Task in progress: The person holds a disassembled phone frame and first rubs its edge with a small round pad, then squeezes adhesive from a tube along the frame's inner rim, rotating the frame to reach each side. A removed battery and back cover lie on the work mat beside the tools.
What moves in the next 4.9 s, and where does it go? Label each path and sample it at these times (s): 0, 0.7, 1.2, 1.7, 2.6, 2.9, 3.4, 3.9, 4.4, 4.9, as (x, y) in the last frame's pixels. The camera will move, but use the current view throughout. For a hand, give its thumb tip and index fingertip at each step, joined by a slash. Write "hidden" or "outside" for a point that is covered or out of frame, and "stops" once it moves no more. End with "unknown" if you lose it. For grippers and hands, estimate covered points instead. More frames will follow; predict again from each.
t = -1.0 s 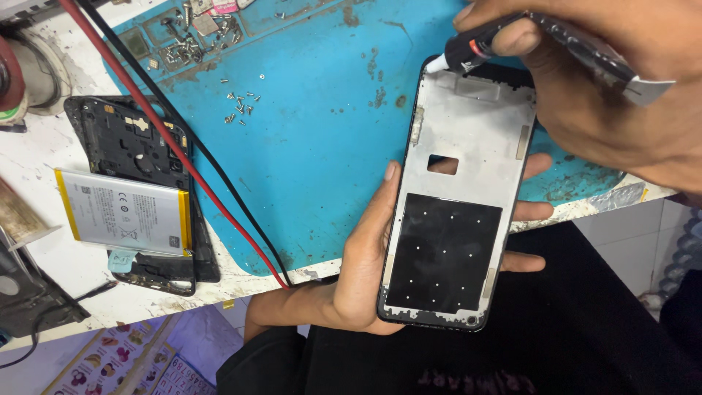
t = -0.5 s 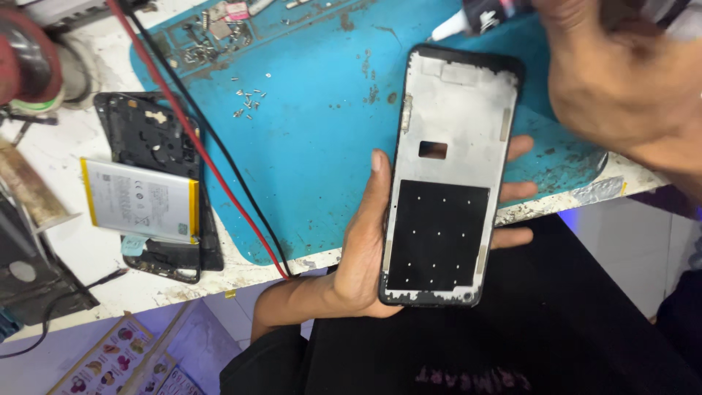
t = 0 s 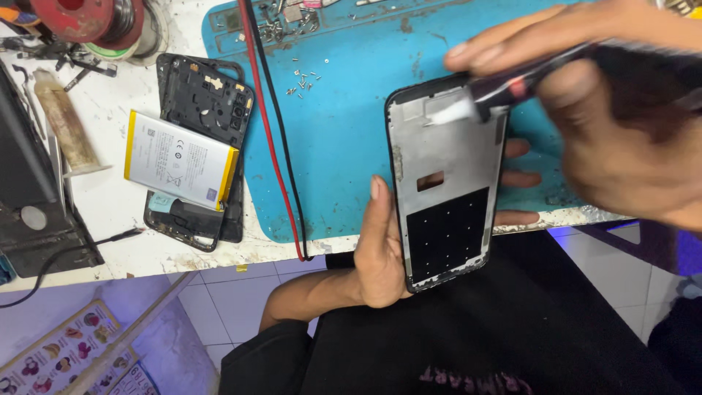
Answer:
black adhesive tube with white nozzle: (570, 61) (513, 108) (508, 105) (505, 101) (509, 101) (511, 98) (513, 101) (511, 105) (521, 100) (506, 117)
left hand: (377, 169)/(490, 130) (379, 167)/(485, 152) (380, 166)/(485, 148) (381, 165)/(486, 149) (382, 166)/(489, 154) (383, 165)/(490, 158) (382, 165)/(490, 155) (382, 163)/(488, 172) (381, 164)/(485, 150) (382, 167)/(487, 167)
right hand: (555, 80)/(506, 70) (483, 111)/(454, 87) (473, 105)/(447, 90) (471, 97)/(445, 89) (481, 106)/(449, 84) (485, 100)/(454, 72) (479, 155)/(451, 71) (478, 137)/(449, 76) (479, 151)/(456, 71) (468, 172)/(439, 83)

